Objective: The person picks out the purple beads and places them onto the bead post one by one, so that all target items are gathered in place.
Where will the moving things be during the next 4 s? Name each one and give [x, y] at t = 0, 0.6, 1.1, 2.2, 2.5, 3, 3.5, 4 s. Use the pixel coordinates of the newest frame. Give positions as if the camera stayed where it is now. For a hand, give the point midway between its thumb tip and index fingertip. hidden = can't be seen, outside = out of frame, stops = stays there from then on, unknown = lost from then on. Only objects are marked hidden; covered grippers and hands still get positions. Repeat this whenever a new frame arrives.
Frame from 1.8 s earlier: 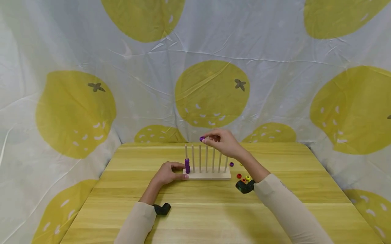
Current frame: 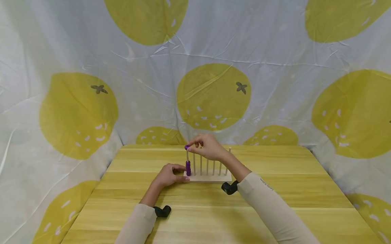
purple bead: [187, 147] [188, 160] stops
right hand: [183, 149] [188, 146] [209, 142] [236, 152] [236, 156] [234, 161] [231, 163] [229, 167]

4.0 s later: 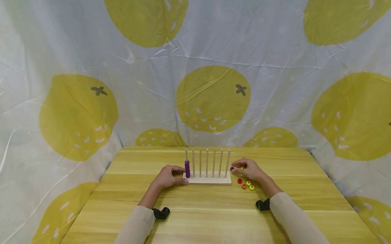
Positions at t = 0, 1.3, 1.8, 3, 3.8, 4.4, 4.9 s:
purple bead: [232, 169] [240, 162] [240, 155] [224, 143] [204, 143] [190, 145] [187, 147]
right hand: [229, 169] [236, 165] [236, 157] [220, 146] [199, 145] [185, 148] [182, 150]

